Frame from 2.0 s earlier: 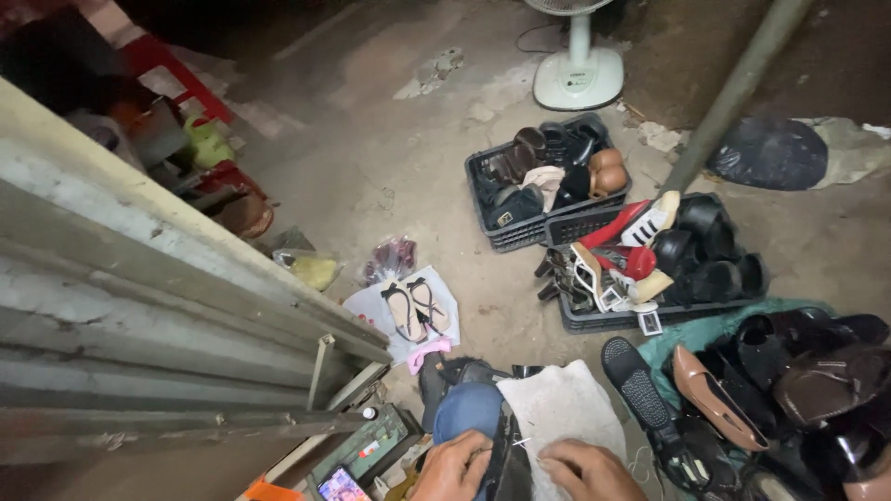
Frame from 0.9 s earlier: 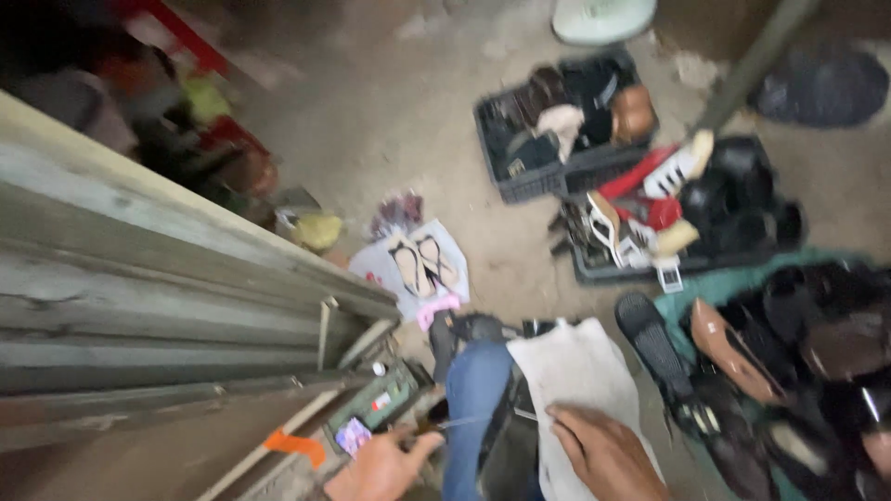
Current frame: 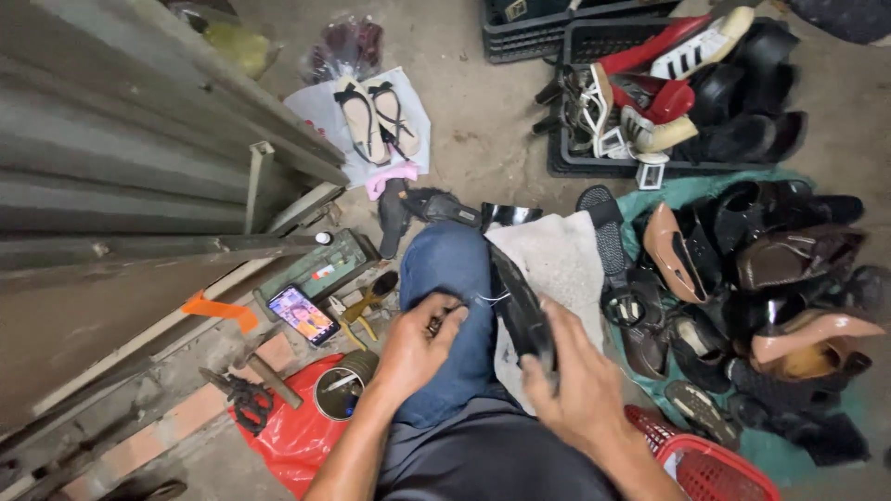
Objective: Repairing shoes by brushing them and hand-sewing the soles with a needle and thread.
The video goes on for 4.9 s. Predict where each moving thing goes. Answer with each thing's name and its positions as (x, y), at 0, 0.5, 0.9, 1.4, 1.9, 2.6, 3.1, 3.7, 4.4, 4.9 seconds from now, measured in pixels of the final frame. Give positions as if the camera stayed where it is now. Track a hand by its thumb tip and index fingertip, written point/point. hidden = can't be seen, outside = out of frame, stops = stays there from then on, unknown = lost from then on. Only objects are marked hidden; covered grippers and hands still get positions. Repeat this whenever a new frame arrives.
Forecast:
black sandal: (523, 315) (540, 304) (542, 299) (548, 302) (538, 309) (531, 319) (528, 321) (531, 319) (546, 303) (553, 318)
stitching awl: (443, 317) (512, 349) (506, 300) (439, 379) (295, 361) (506, 347) (507, 349) (509, 348) (545, 337) (521, 297)
white thread: (487, 299) (535, 311) (531, 291) (515, 310) (451, 313) (457, 328) (441, 328) (439, 329) (442, 325) (505, 288)
left hand: (460, 316)/(458, 306) (530, 349)/(528, 344) (512, 301)/(509, 286) (460, 395)/(452, 397) (317, 360)/(304, 341) (516, 345)/(523, 318) (516, 342)/(527, 320) (518, 345)/(524, 321) (552, 330)/(558, 310) (504, 331)/(513, 298)
right hand: (530, 362)/(545, 300) (577, 337)/(577, 326) (583, 338)/(580, 337) (593, 339)/(592, 342) (582, 339)/(584, 343) (671, 352)/(669, 375) (570, 321)/(572, 296) (557, 388)/(569, 309) (582, 367)/(586, 337) (615, 340)/(606, 344)

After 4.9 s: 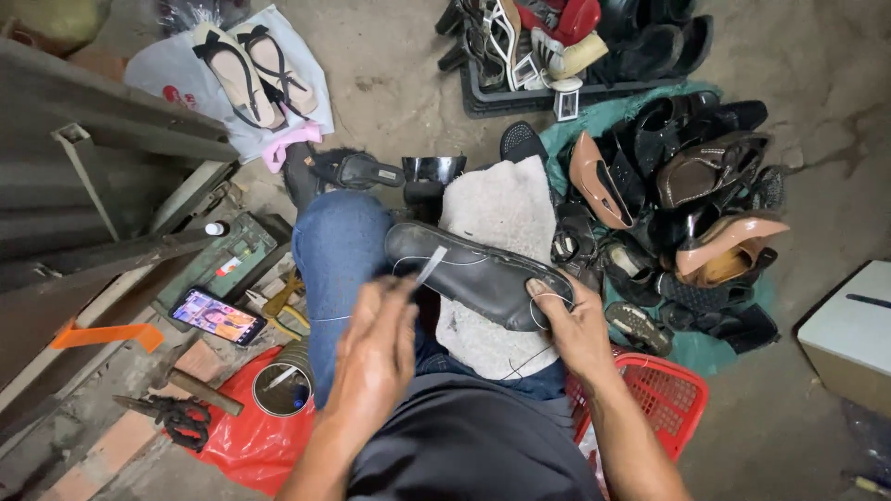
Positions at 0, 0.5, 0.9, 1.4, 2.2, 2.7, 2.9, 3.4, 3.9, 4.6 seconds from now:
black sandal: (479, 276) (479, 276) (482, 275) (480, 273) (480, 273) (471, 278) (471, 277) (476, 278) (464, 281) (457, 287)
stitching awl: (423, 273) (468, 282) (470, 284) (465, 285) (454, 289) (435, 290) (436, 289) (436, 280) (429, 281) (420, 285)
white thread: (411, 262) (404, 262) (406, 257) (405, 258) (414, 259) (422, 261) (422, 260) (425, 256) (459, 282) (559, 223)
left hand: (411, 313)/(414, 276) (455, 321)/(468, 286) (449, 325)/(470, 287) (440, 329)/(464, 289) (429, 331)/(452, 290) (409, 321)/(437, 288) (413, 315)/(442, 286) (420, 303)/(444, 278) (419, 301)/(439, 280) (419, 283)/(418, 290)
right hand: (536, 290)/(528, 296) (537, 286)/(527, 293) (531, 296)/(527, 301) (524, 303)/(526, 294) (513, 309)/(512, 279) (485, 335)/(495, 289) (480, 342)/(492, 290) (474, 340)/(491, 279) (467, 344)/(481, 281) (603, 249)/(609, 231)

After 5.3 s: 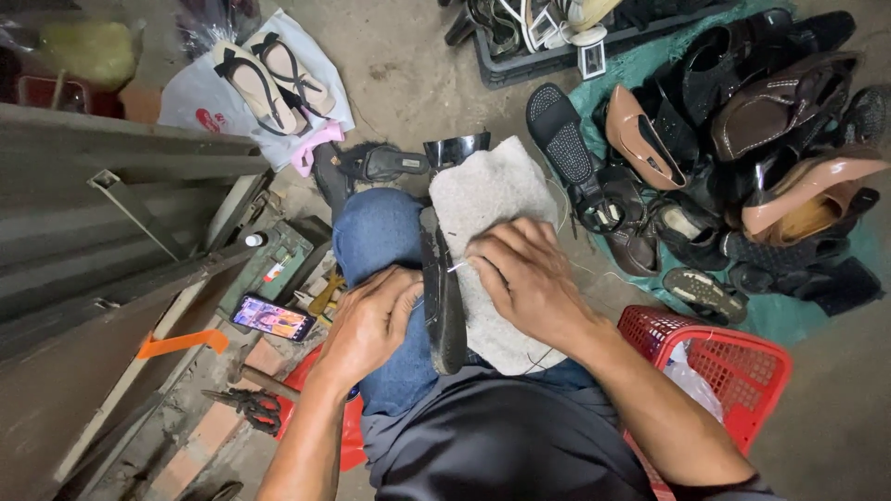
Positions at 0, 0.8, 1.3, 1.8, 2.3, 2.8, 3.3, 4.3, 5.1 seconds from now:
black sandal: (443, 289) (442, 290) (445, 294) (431, 294) (424, 297) (435, 292) (465, 277) (472, 273) (475, 275)
stitching awl: (420, 284) (420, 282) (420, 288) (385, 308) (362, 328) (401, 311) (419, 294) (395, 388) (407, 306)
white thread: (459, 264) (458, 265) (461, 265) (450, 275) (406, 287) (425, 286) (457, 264) (461, 286) (464, 269)
left hand: (420, 279)/(423, 295) (422, 280)/(422, 293) (431, 296)/(428, 291) (407, 312)/(363, 334) (377, 327)/(384, 342) (406, 328)/(409, 354) (432, 279)/(428, 278) (420, 398)/(422, 394) (438, 320)/(434, 285)
right hand: (473, 257)/(466, 253) (482, 288)/(478, 288) (470, 273)/(467, 268) (477, 281)/(467, 264) (514, 338)/(490, 338) (448, 360)/(469, 285) (517, 327)/(537, 326) (522, 324)/(530, 313) (528, 334)/(528, 309)

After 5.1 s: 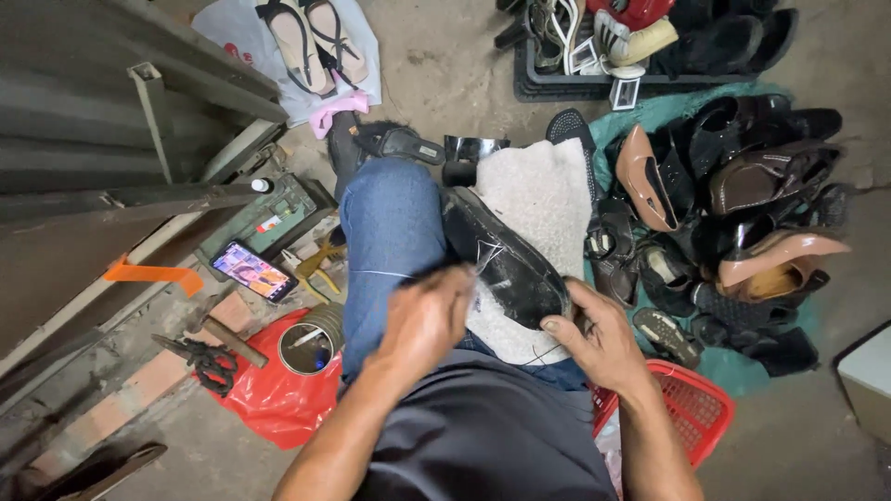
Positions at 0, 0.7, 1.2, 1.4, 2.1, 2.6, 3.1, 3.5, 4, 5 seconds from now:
black sandal: (507, 259) (504, 261) (508, 254) (512, 253) (522, 256) (523, 250) (517, 261) (512, 266) (497, 270) (486, 269)
stitching awl: (434, 276) (505, 319) (513, 300) (506, 271) (525, 256) (523, 254) (484, 263) (487, 266) (465, 267) (457, 271)
white thread: (484, 256) (418, 286) (411, 278) (419, 270) (419, 270) (419, 270) (419, 270) (419, 270) (517, 252) (496, 267)
left hand: (462, 296)/(466, 260) (508, 301)/(519, 277) (515, 288)/(527, 268) (501, 292)/(504, 277) (512, 291)/(535, 266) (504, 291)/(527, 271) (457, 284)/(489, 275) (474, 282)/(504, 261) (459, 282)/(464, 262) (475, 283)/(460, 278)
right hand: (547, 324)/(547, 302) (642, 330)/(621, 283) (554, 320)/(579, 340) (568, 293)/(570, 310) (596, 263)/(581, 277) (585, 268)/(573, 276) (522, 308)/(534, 271) (518, 321)/(536, 274) (613, 254)/(619, 258) (526, 281)/(517, 241)

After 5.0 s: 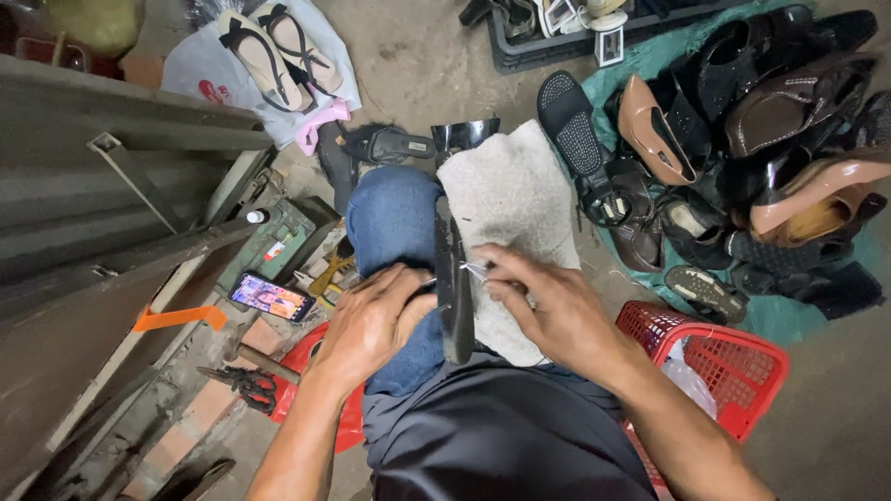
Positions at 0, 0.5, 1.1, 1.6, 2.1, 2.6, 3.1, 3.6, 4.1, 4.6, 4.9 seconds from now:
black sandal: (452, 280) (441, 282) (473, 278) (481, 268) (488, 263) (485, 265) (475, 271) (471, 270) (485, 260) (503, 254) (501, 252)
stitching awl: (423, 285) (372, 314) (423, 305) (431, 289) (376, 346) (309, 327) (469, 334) (475, 333) (499, 312) (489, 267) (501, 268)
white thread: (475, 269) (412, 284) (454, 270) (458, 267) (449, 279) (417, 278) (406, 303) (382, 304) (385, 298) (402, 287) (402, 287)
left hand: (442, 296)/(429, 291) (395, 318)/(375, 333) (437, 303)/(443, 287) (447, 281)/(436, 301) (397, 356)/(407, 364) (332, 320)/(322, 291) (472, 327)/(476, 288) (474, 330)/(478, 287) (491, 314)/(493, 271) (465, 318)/(475, 275) (478, 311)/(495, 270)
right hand: (493, 287)/(477, 247) (514, 334)/(493, 325) (487, 329)/(495, 261) (513, 303)/(522, 303) (519, 307)/(531, 305) (516, 321)/(530, 297) (558, 318)/(559, 294) (547, 342)/(539, 266) (543, 324)/(562, 332) (565, 268)/(559, 272) (565, 264)/(559, 275)

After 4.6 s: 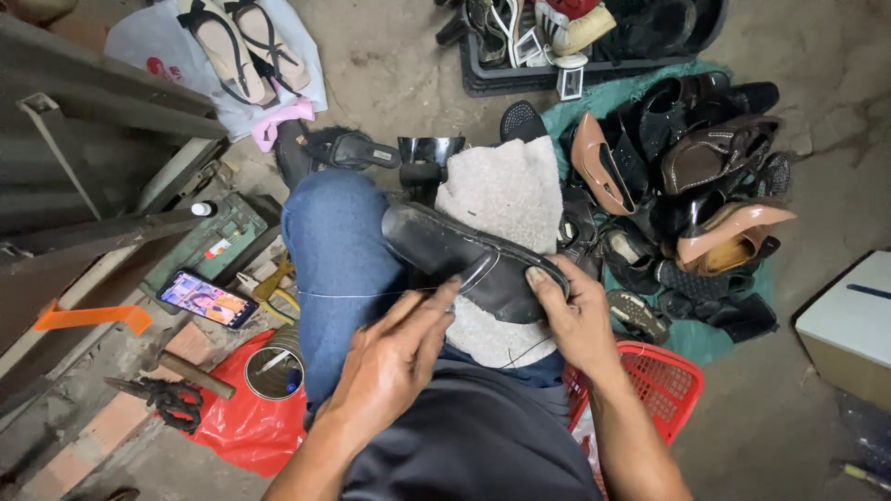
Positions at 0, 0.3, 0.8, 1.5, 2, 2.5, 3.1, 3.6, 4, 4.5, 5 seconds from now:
black sandal: (476, 263) (475, 261) (479, 258) (475, 263) (472, 284) (467, 291) (453, 282) (448, 289) (423, 294) (413, 290) (450, 278)
stitching awl: (468, 274) (479, 276) (472, 277) (431, 287) (433, 290) (419, 295) (412, 290) (404, 298) (336, 327) (340, 327) (425, 304)
white thread: (383, 295) (383, 295) (383, 295) (383, 295) (383, 295) (486, 298) (457, 278) (457, 292) (377, 299) (364, 291) (439, 284)
left hand: (441, 324)/(454, 281) (455, 318)/(473, 278) (439, 324)/(466, 279) (412, 309)/(442, 282) (421, 302)/(450, 298) (419, 301)/(430, 285) (397, 304)/(407, 289) (411, 316)/(401, 297) (351, 335)/(325, 345) (362, 326)/(366, 339) (444, 306)/(438, 279)
right hand: (536, 278)/(530, 283) (537, 275)/(529, 285) (517, 291)/(523, 266) (463, 328)/(490, 279) (470, 317)/(483, 286) (487, 323)/(501, 295) (492, 332)/(480, 327) (465, 308)/(457, 273) (479, 321)/(467, 308) (426, 404)/(431, 327) (499, 321)/(498, 284)

